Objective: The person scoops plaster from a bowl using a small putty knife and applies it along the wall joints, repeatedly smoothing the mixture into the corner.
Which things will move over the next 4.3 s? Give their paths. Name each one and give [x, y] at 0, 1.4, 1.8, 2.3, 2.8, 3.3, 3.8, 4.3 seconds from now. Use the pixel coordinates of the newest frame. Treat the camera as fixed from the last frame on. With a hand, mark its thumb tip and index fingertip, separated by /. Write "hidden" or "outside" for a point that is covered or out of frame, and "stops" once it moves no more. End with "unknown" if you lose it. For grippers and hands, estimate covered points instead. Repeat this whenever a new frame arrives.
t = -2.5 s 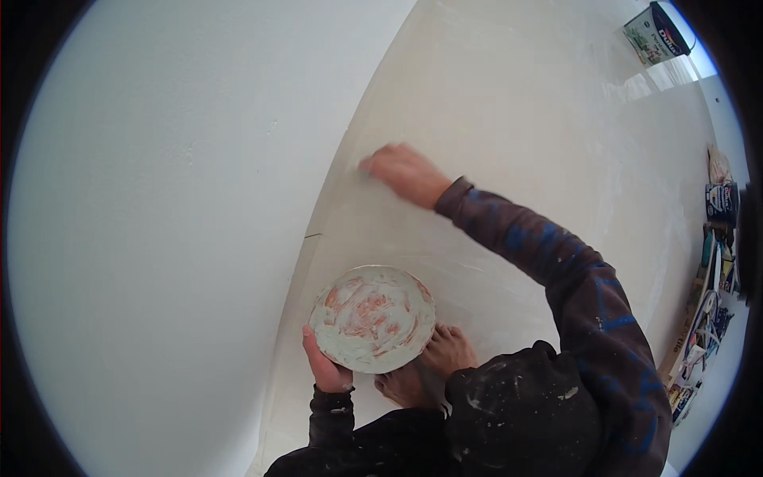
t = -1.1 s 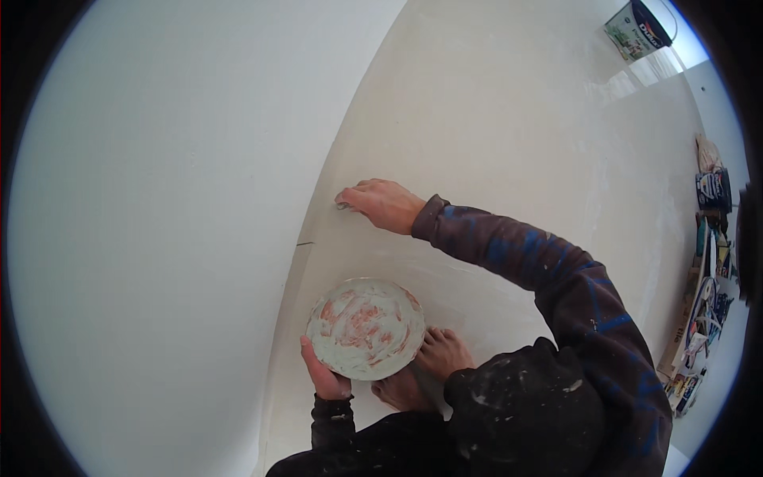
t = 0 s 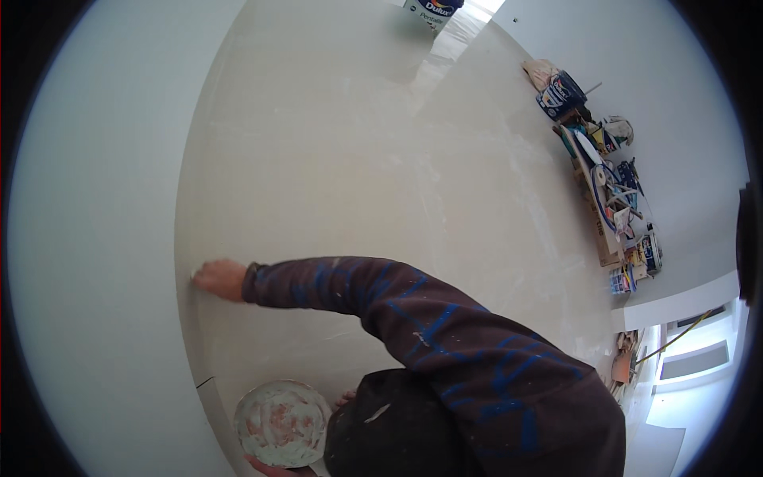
round plaster-coated orange bowl: [283, 425] [274, 392] [273, 384] [286, 413] stops
small putty knife: [194, 278] [272, 407] [251, 389] [214, 269] [213, 266] [220, 298] [216, 339] [214, 340]
left hand: [263, 375]/[244, 351] [247, 432]/[251, 407] [256, 426]/[256, 408] [256, 450]/[261, 429] stops
right hand: [217, 284]/[209, 279] [277, 408]/[263, 400] [257, 390]/[248, 380] [220, 276]/[216, 269] [229, 272]/[219, 271] [235, 293]/[221, 293] [231, 336]/[220, 337] [232, 341]/[214, 342]

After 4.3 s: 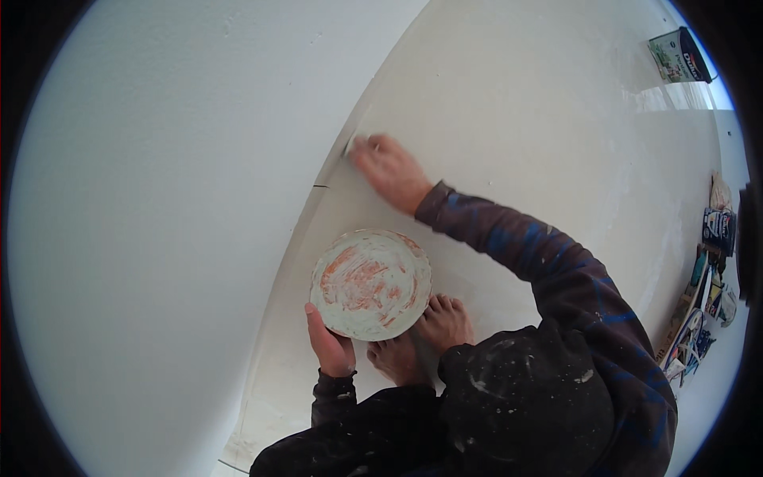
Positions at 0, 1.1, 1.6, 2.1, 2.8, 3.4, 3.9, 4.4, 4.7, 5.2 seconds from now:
round plaster-coated orange bowl: [371, 285] [350, 295] [353, 301] [363, 307] [367, 307] [375, 303] [372, 306] [367, 293] [374, 294] [374, 294]
small putty knife: [353, 147] [389, 77] [350, 125] [323, 121] [319, 126] [355, 47] [322, 211] [349, 202] [347, 185] [365, 188]
left hand: [305, 305]/[324, 281] [289, 297]/[310, 274] [286, 309]/[304, 287] [294, 318]/[309, 300] [301, 319]/[320, 306] [305, 316]/[326, 303] [304, 318]/[327, 305] [301, 304]/[321, 289] [306, 305]/[326, 290] [310, 305]/[329, 291]
right hand: [374, 161]/[354, 148] [397, 97]/[387, 88] [360, 144]/[354, 135] [329, 144]/[327, 136] [339, 140]/[321, 128] [370, 54]/[355, 45] [340, 208]/[321, 202] [376, 198]/[354, 193] [374, 197]/[354, 185] [393, 188]/[368, 183]

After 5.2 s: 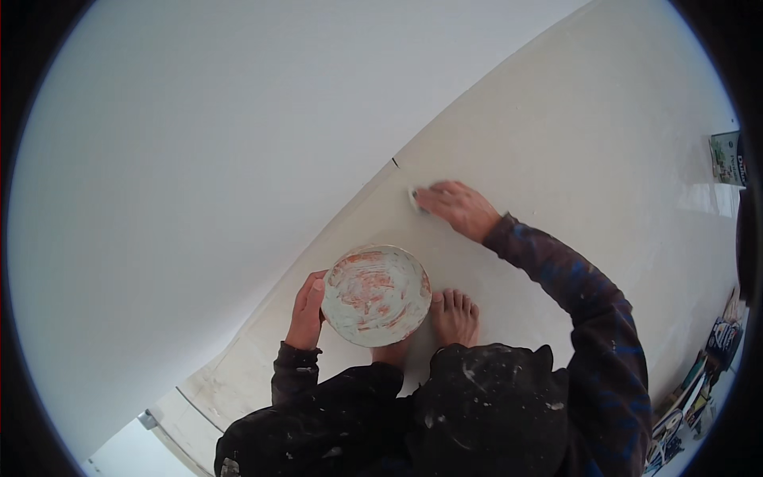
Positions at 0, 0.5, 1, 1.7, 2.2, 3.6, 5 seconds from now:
round plaster-coated orange bowl: [376, 296] [371, 298] [369, 302] [372, 295] [383, 282] [389, 305] [315, 321]
small putty knife: [417, 199] [413, 207] [400, 163] [436, 195] [396, 326] [380, 324] [381, 200]
left hand: [316, 277]/[337, 271] [311, 281]/[330, 275] [307, 287]/[327, 282] [308, 282]/[329, 274] [314, 271]/[339, 261] [322, 309]/[341, 280] [263, 329]/[281, 308]
right hand: [441, 212]/[423, 197] [415, 208]/[409, 199] [394, 164]/[395, 162] [445, 202]/[436, 195] [409, 340]/[398, 320] [380, 327]/[381, 309] [385, 189]/[384, 192]

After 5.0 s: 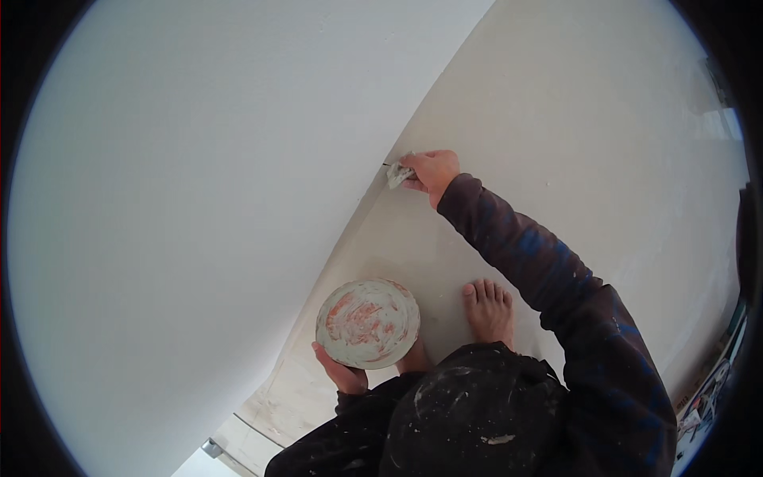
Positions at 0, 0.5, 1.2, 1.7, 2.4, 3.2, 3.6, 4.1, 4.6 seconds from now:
round plaster-coated orange bowl: [367, 323] [368, 322] [364, 323] [365, 326] [365, 325] [360, 326] [356, 324] [346, 327] [347, 327]
small putty knife: [399, 174] [437, 156] [403, 180] [383, 182] [387, 181] [382, 175] [373, 178] [394, 188] [376, 175]
left hand: [312, 345]/[327, 319] [311, 344]/[327, 317] [307, 345]/[324, 321] [306, 346]/[323, 325] [307, 345]/[326, 323] [304, 346]/[324, 323] [302, 346]/[320, 318] [297, 347]/[307, 319] [296, 348]/[310, 319]
right hand: [399, 161]/[400, 165] [434, 167]/[435, 150] [405, 177]/[413, 179] [376, 190]/[385, 183] [384, 185]/[394, 180] [376, 196]/[388, 177] [374, 210]/[378, 189] [394, 213]/[402, 197] [369, 201]/[382, 173]

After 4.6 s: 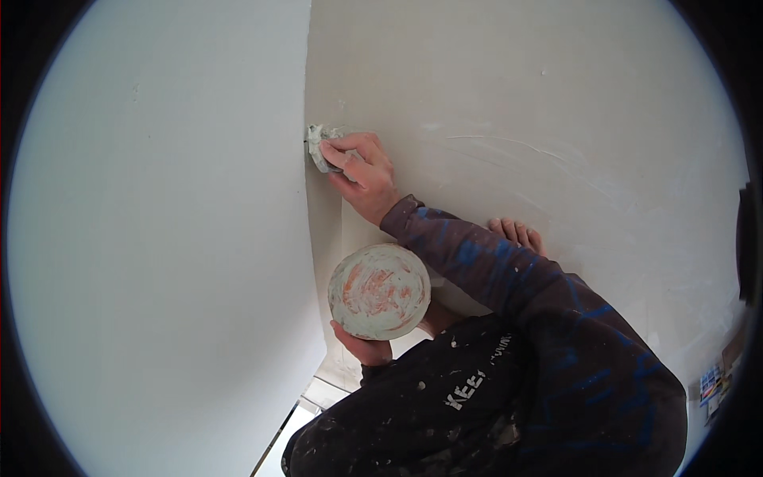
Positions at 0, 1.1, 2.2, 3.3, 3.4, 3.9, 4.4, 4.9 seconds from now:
small putty knife: [323, 148] [358, 149] [332, 155] [340, 177] [341, 165] [343, 198] [339, 194] [341, 189]
right hand: [335, 173]/[320, 147] [360, 171]/[359, 145] [351, 175]/[338, 150] [363, 193]/[343, 177] [363, 185]/[346, 165] [363, 194]/[326, 167] [359, 195]/[310, 167] [356, 197]/[318, 162]

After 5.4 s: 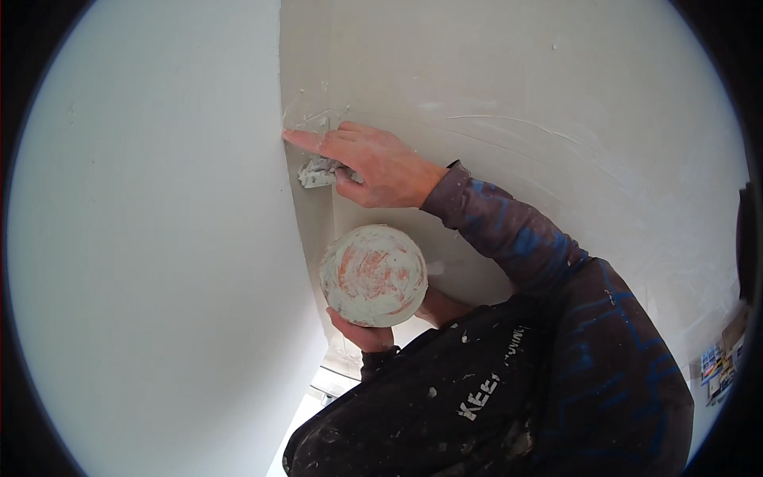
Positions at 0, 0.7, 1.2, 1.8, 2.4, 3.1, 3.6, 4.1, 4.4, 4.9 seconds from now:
small putty knife: [322, 172] [323, 170] [324, 107] [316, 124] [313, 168] [331, 149] [323, 161] [322, 165] [341, 108] [309, 123]
right hand: [344, 175]/[291, 137] [345, 170]/[294, 137] [348, 129]/[328, 103] [341, 140]/[328, 119] [338, 161]/[319, 151] [349, 174]/[334, 156] [345, 178]/[330, 155] [343, 183]/[331, 161] [340, 124]/[339, 114] [316, 154]/[316, 131]

